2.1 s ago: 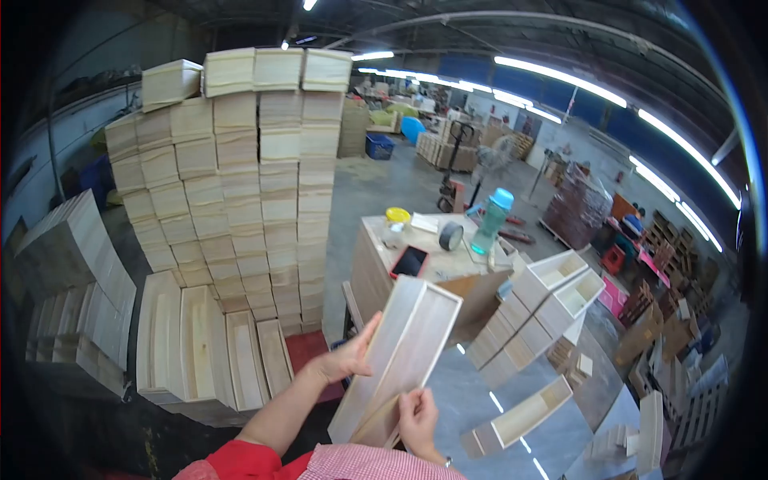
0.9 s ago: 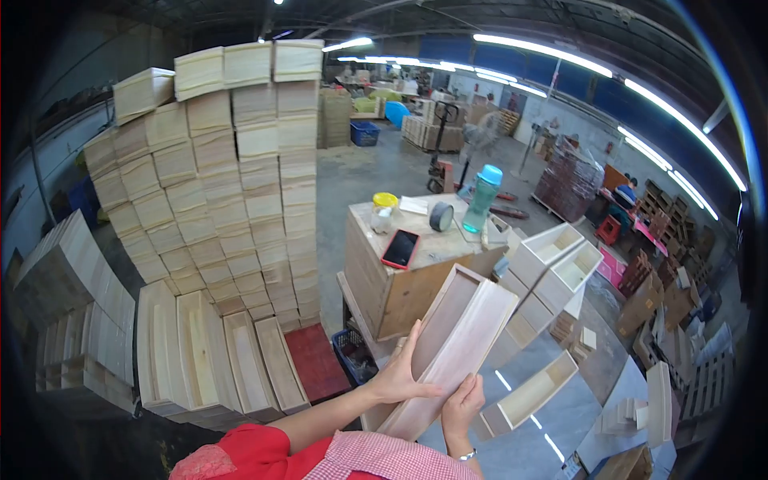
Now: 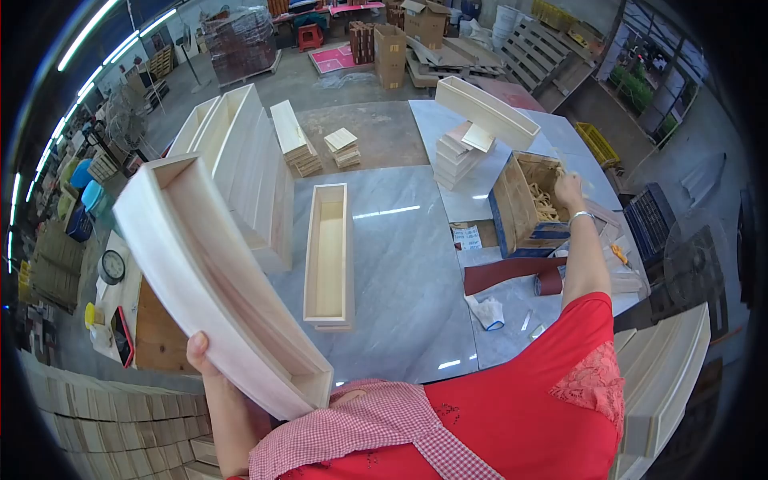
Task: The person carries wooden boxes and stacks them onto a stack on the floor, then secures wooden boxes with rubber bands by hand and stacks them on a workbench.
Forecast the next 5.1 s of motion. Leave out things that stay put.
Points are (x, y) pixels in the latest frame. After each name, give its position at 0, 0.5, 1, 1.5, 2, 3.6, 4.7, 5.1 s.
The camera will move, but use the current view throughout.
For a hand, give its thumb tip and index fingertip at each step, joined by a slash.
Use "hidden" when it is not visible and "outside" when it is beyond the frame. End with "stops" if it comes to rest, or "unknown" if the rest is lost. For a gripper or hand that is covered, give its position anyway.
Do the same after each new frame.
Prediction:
long pale wooden box: (222, 288) (311, 242) (323, 231) (322, 235) stops
tan rubber bands: (556, 172) (462, 262) (462, 262) (462, 262) (470, 263) hidden hidden hidden
tan rubber bands: hidden hidden hidden hidden hidden hidden (213, 460) (234, 457)
left hand: (198, 336)/(219, 290) (274, 243)/(299, 237) (312, 248)/(301, 235) (306, 260)/(303, 241) (293, 255)/(290, 257) outside outside/(204, 468) (249, 478)/(203, 433)
right hand: (558, 182)/(561, 184) (404, 228)/(401, 219) (340, 256)/(344, 237) (333, 255)/(348, 237) (458, 279)/(466, 271) (262, 330)/(264, 313) (231, 468)/(228, 456) (245, 465)/(256, 453)

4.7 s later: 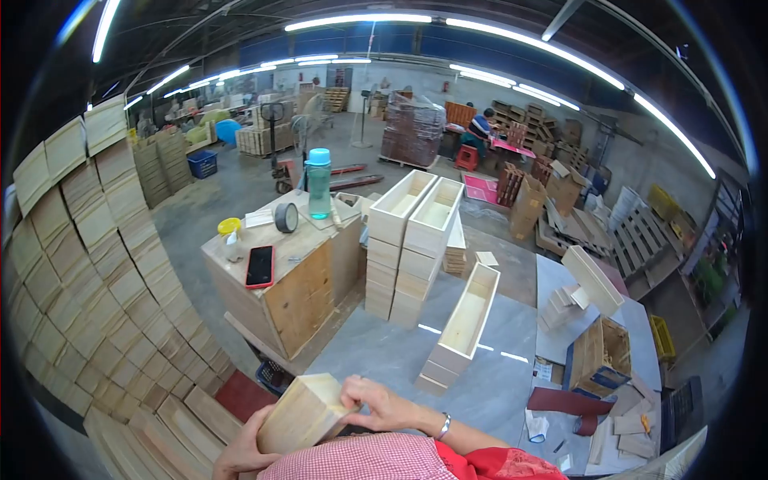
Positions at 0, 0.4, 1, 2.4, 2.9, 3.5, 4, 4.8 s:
long wooden box with knotted yellowish base: (300, 416) (326, 408) (191, 354) (273, 340) (421, 300) (488, 279) (491, 284) (479, 294)
tan rubber bands: (330, 402) (348, 412) (326, 435) (458, 348) (541, 334) (603, 316) (608, 349) hidden
left hand: (287, 458)/(274, 409) (321, 442)/(307, 382) (156, 397)/(161, 369) (277, 383)/(268, 327) (367, 291)/(404, 277) (469, 290)/(470, 282) (472, 295)/(469, 288) (460, 294)/(443, 294)
right hand: (342, 417)/(356, 404) (356, 422)/(375, 417) (354, 417)/(366, 416) (462, 324)/(459, 312) (445, 357)/(439, 348) (605, 312)/(607, 312) (612, 346)/(618, 349) (498, 336)/(493, 332)

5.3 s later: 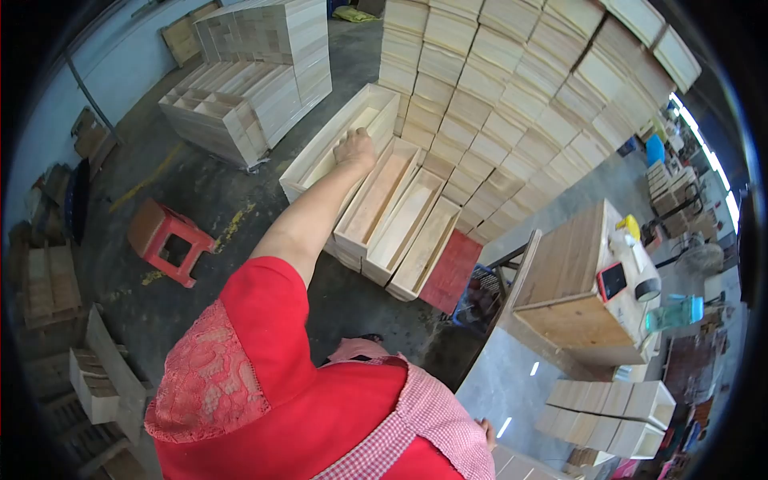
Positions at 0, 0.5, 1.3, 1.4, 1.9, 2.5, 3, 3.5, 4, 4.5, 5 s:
long wooden box with pale yellow base: (340, 142) (460, 225) (525, 407) (543, 432) (599, 405) (615, 443) outside (652, 380) outside outside outside
tan rubber bands: hidden hidden (495, 426) (499, 429) (523, 443) (610, 436) outside outside hidden hidden hidden
left hand: (371, 146)/(362, 134) (407, 221)/(418, 210) (502, 393)/(552, 357) (515, 400)/(574, 359) (592, 329)/(600, 344) (552, 434)/(610, 366) (532, 458)/(602, 412) (641, 295)/(654, 307) (630, 444)/(626, 454) outside outside
right hand: (481, 425)/(479, 422) (520, 365)/(562, 344) (474, 453)/(463, 464) (469, 447)/(459, 458) (551, 440)/(555, 435) (586, 453)/(580, 453) outside outside unknown

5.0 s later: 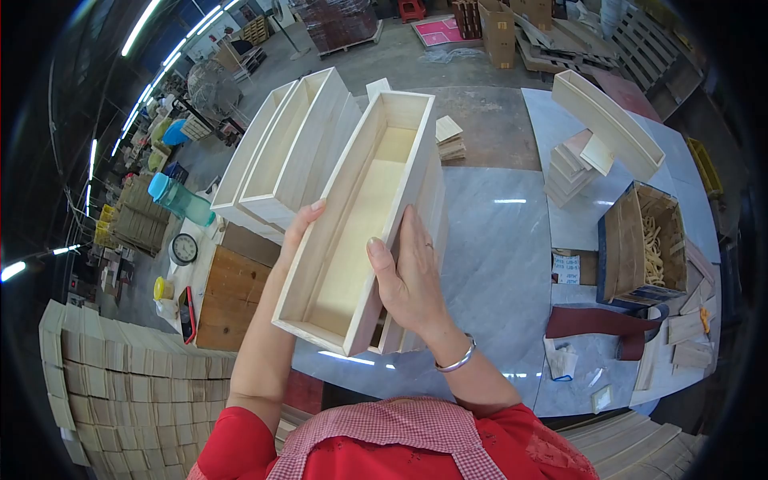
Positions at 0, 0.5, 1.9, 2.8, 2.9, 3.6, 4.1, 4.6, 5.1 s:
long pale wooden box: (396, 336) hidden (385, 226) (358, 240) stops
long wooden box with knotted yellowish base: (386, 326) (386, 326) (372, 208) (339, 220) stops
long wooden box with pale yellow base: (360, 216) (368, 223) (332, 146) (312, 167) stops
long pale wooden box: hidden hidden hidden outside outside outside outside (241, 472) (244, 444)
tan rubber bands: hidden hidden hidden hidden hidden hidden (228, 454) (275, 454) (301, 456)
left hand: (321, 202)/(361, 197) (318, 206)/(360, 205) (347, 253)/(370, 253) (282, 417)/(269, 416) (272, 443)/(257, 443) outside outside outside/(246, 435) (258, 455)/(224, 390)
right hand: (373, 247)/(415, 212) (397, 255)/(420, 217) (407, 210)/(403, 211) (442, 319)/(446, 325) (432, 339)/(436, 344) (313, 426)/(315, 422) (237, 470)/(211, 450) (284, 464)/(291, 459) (304, 456)/(320, 456)

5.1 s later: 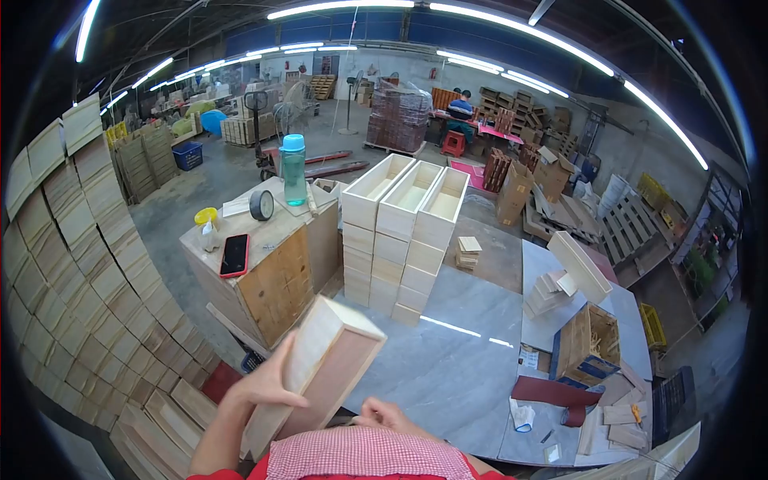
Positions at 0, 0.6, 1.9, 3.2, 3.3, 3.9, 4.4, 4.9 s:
long pale wooden box: (314, 378) (319, 333) (444, 331) (451, 345) stops
long pinkish wooden box: hidden hidden hidden (160, 453) (163, 453) (264, 420) (258, 399) (221, 419)
tan rubber bands: (344, 420) (364, 330) hidden (418, 369) (371, 380) hidden hidden hidden
tan rubber bands: hidden hidden hidden hidden hidden (273, 406) (296, 434) (355, 379)
left hand: (303, 405)/(287, 327) (280, 319)/(312, 311) (433, 309)/(445, 320) outside outside (249, 402)/(248, 408) (170, 377)/(192, 400) (177, 390)/(184, 405)
right hand: (353, 418)/(369, 421) (363, 332)/(362, 317) (456, 355)/(452, 363) (424, 355)/(419, 354) (375, 367)/(369, 365) (285, 431)/(294, 417) (355, 419)/(360, 420) (344, 372)/(339, 353)

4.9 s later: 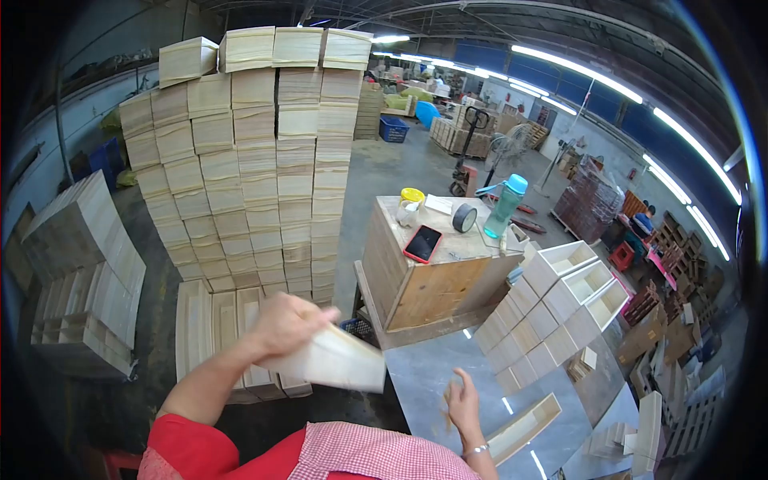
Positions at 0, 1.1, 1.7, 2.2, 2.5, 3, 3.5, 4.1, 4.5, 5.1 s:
long pinkish wooden box: (326, 356) (513, 418) (594, 402) (583, 408) (561, 410) (556, 406) (538, 417) (505, 415) stops
long pale wooden box: hidden hidden hidden hidden hidden hidden hidden (257, 334) (275, 349) (322, 374)
tan rubber bands: (450, 402) (568, 415) outside hidden hidden hidden hidden hidden hidden hidden
tan rubber band: hidden hidden hidden hidden hidden hidden hidden hidden (301, 364) (354, 378)
left hand: (333, 315)/(319, 327) (440, 403)/(463, 333) (537, 414)/(544, 361) (533, 450)/(539, 419) (526, 435)/(510, 423) (519, 433)/(513, 419) (520, 441)/(518, 426) (261, 386)/(259, 383) (271, 376)/(277, 376) (351, 355)/(342, 364)
right hand: (448, 391)/(455, 375) (568, 400)/(563, 407) (637, 471)/(635, 479) (557, 434)/(558, 429) (535, 440)/(544, 435) (537, 435)/(538, 432) (536, 447)/(531, 448) (508, 406)/(507, 405) (321, 389)/(320, 355) (345, 399)/(359, 396)

